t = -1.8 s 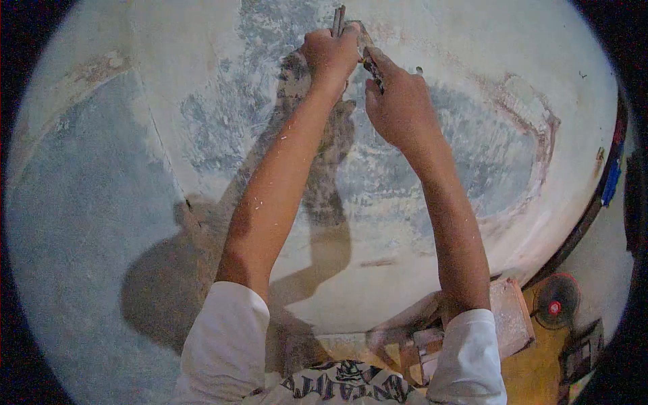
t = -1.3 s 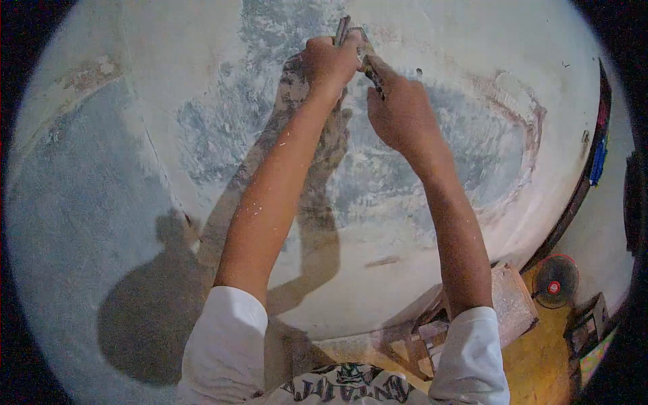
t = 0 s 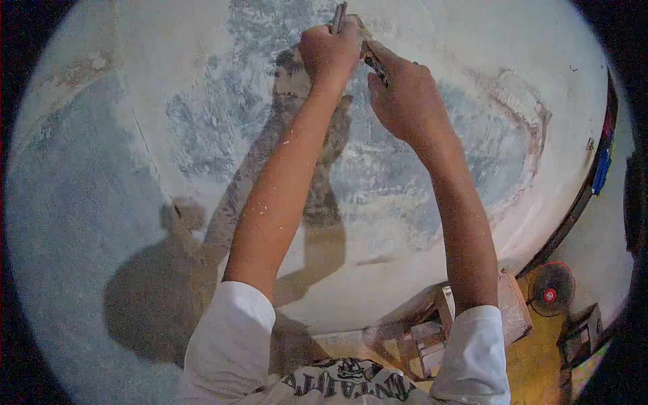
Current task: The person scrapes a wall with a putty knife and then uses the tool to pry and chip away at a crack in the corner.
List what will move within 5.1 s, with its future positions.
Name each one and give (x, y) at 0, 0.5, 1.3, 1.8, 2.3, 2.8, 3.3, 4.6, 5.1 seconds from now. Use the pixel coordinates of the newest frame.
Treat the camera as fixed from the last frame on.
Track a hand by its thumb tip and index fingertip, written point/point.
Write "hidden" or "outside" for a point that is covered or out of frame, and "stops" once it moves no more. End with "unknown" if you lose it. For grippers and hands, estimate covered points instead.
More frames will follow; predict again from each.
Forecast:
putty knife with black and yellow handle: (370, 52) (371, 54) (360, 45) (352, 37) (360, 54) (361, 53) (373, 54) (361, 48) (355, 49)
second metal scraper: (335, 28) (336, 34) (325, 20) (322, 10) (332, 28) (332, 29) (337, 32) (327, 21) (327, 25)
left hand: (351, 19)/(344, 45) (354, 25)/(347, 49) (341, 14)/(327, 35) (343, 8)/(329, 28) (349, 24)/(336, 44) (349, 21)/(337, 42) (358, 24)/(348, 49) (343, 17)/(335, 38) (344, 18)/(334, 41)
right hand: (376, 78)/(371, 45) (382, 81)/(374, 47) (369, 73)/(363, 39) (355, 66)/(350, 33) (361, 82)/(353, 47) (369, 82)/(358, 45) (388, 94)/(382, 58) (370, 82)/(357, 45) (364, 80)/(351, 43)

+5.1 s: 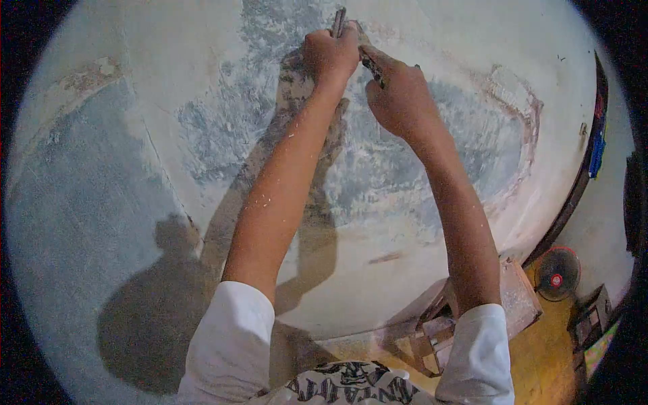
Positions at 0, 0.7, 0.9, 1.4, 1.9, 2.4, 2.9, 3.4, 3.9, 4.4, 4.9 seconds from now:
putty knife with black and yellow handle: (366, 55) (367, 52) (375, 59) (381, 56) (379, 50) (375, 59) (367, 53) (378, 54) (393, 68) (388, 63) (385, 66)
second metal scraper: (336, 32) (334, 31) (340, 39) (347, 36) (344, 30) (338, 40) (332, 33) (344, 37) (353, 61) (359, 79) (355, 77)
left hand: (353, 25)/(343, 48) (350, 24)/(341, 46) (355, 32)/(344, 53) (365, 30)/(353, 51) (361, 22)/(350, 46) (355, 32)/(344, 54) (350, 27)/(337, 50) (360, 32)/(347, 54) (362, 58)/(356, 45) (367, 73)/(386, 49) (358, 64)/(376, 51)
right hand: (377, 83)/(363, 49) (381, 83)/(366, 46) (389, 88)/(374, 51) (396, 88)/(383, 52) (397, 82)/(385, 46) (391, 87)/(378, 52) (383, 88)/(369, 52) (395, 88)/(383, 55) (406, 100)/(395, 64) (401, 95)/(390, 59) (395, 94)/(385, 58)

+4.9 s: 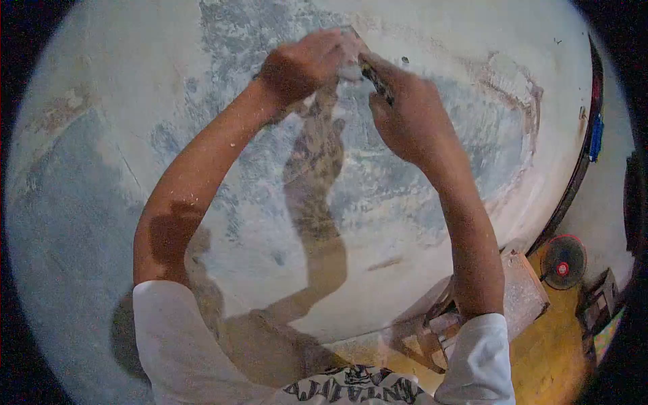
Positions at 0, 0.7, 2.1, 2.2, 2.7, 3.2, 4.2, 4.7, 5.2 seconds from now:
putty knife with black and yellow handle: (366, 63) (364, 74) (363, 68) (361, 69) (359, 68) (356, 69) (353, 39) (357, 71) (357, 63)
second metal scraper: (332, 78) (337, 85) (341, 76) (340, 79) (338, 76) (339, 80) (341, 55) (336, 82) (338, 76)
left hand: (335, 63)/(353, 46) (335, 68)/(347, 55) (336, 61)/(347, 52) (331, 63)/(350, 50) (335, 65)/(341, 55) (332, 65)/(337, 50) (334, 43)/(349, 27) (330, 59)/(348, 46) (332, 60)/(349, 47)
right hand: (379, 95)/(364, 53) (380, 120)/(372, 77) (372, 99)/(370, 72) (369, 100)/(366, 74) (368, 98)/(364, 73) (361, 96)/(358, 72) (360, 71)/(358, 43) (362, 97)/(357, 69) (362, 96)/(362, 69)

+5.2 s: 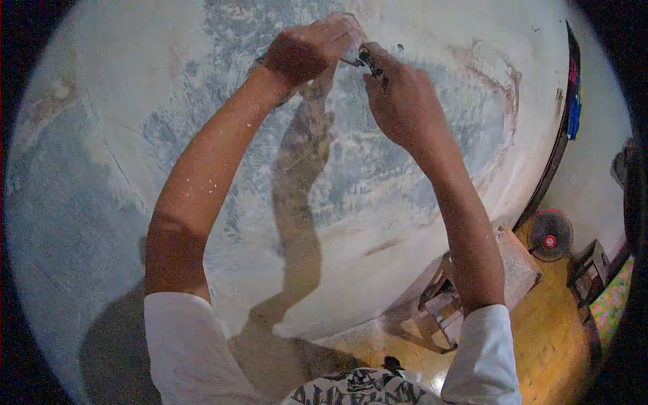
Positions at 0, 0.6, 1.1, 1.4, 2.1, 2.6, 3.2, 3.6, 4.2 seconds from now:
putty knife with black and yellow handle: (363, 48) (363, 47) (367, 44) (366, 32) (362, 30) (368, 49) stops
second metal scraper: (343, 60) (343, 57) (346, 56) (347, 45) (345, 42) (346, 61) stops
left hand: (337, 44)/(355, 33) (338, 43)/(351, 35) (340, 40)/(351, 30) (338, 33)/(351, 20) (341, 31)/(351, 20) (343, 42)/(354, 32) stops
right hand: (372, 76)/(369, 52) (370, 76)/(366, 51) (376, 67)/(371, 45) (372, 66)/(368, 39) (374, 60)/(369, 36) (378, 76)/(374, 53) (377, 77)/(376, 48) (372, 75)/(370, 47) (380, 73)/(376, 44)

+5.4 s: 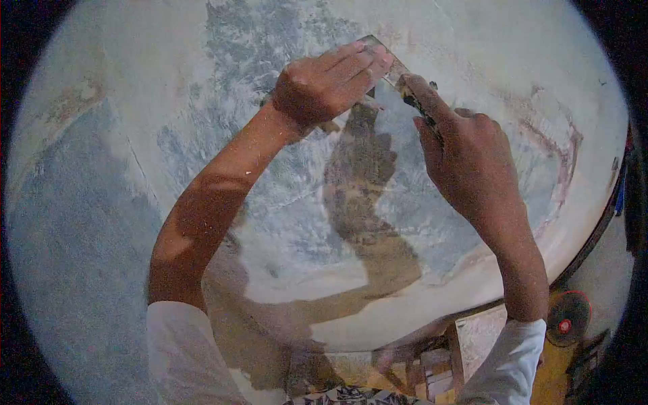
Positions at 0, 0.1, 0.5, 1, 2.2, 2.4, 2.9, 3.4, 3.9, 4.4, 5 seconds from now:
putty knife with black and yellow handle: (403, 81) (401, 79) (393, 65) (401, 76) (380, 84) (374, 85) (355, 81) (361, 80) (361, 80) (370, 83) (369, 86)
second metal scraper: (359, 101) (357, 99) (356, 84) (359, 95) (346, 93) (342, 91) (337, 89) (345, 85) (345, 85) (348, 88) (343, 93)
left hand: (361, 77)/(386, 63) (358, 75)/(384, 59) (353, 69)/(381, 44) (354, 83)/(384, 58) (346, 82)/(378, 58) (341, 72)/(363, 58) (339, 66)/(349, 57) (341, 65)/(349, 58) (341, 63)/(349, 55) (344, 69)/(352, 60) (343, 70)/(357, 58)
right hand: (427, 124)/(413, 83) (427, 121)/(414, 81) (421, 110)/(410, 73) (429, 120)/(416, 80) (391, 129)/(388, 90) (382, 130)/(381, 99) (356, 123)/(359, 84) (358, 118)/(368, 79) (357, 115)/(362, 79) (371, 120)/(374, 83) (379, 127)/(375, 95)

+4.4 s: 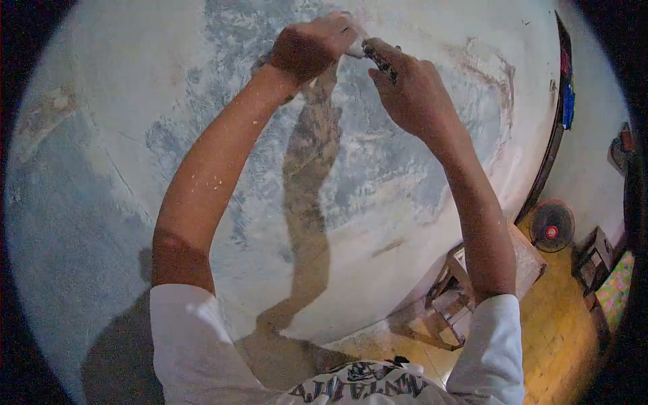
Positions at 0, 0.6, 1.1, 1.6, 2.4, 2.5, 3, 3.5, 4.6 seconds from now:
left hand: (342, 40)/(348, 33) (339, 41)/(351, 31) (345, 41)/(360, 28) (348, 50)/(361, 33) (345, 43)/(356, 24) (353, 57)/(363, 36) (355, 52)/(362, 30) (351, 42)/(355, 23) (347, 46)/(353, 27)
right hand: (377, 71)/(372, 46) (382, 75)/(373, 55) (391, 69)/(383, 42) (389, 75)/(382, 48) (387, 67)/(379, 39) (395, 79)/(384, 50) (392, 74)/(385, 44) (389, 64)/(381, 36) (393, 67)/(382, 43)

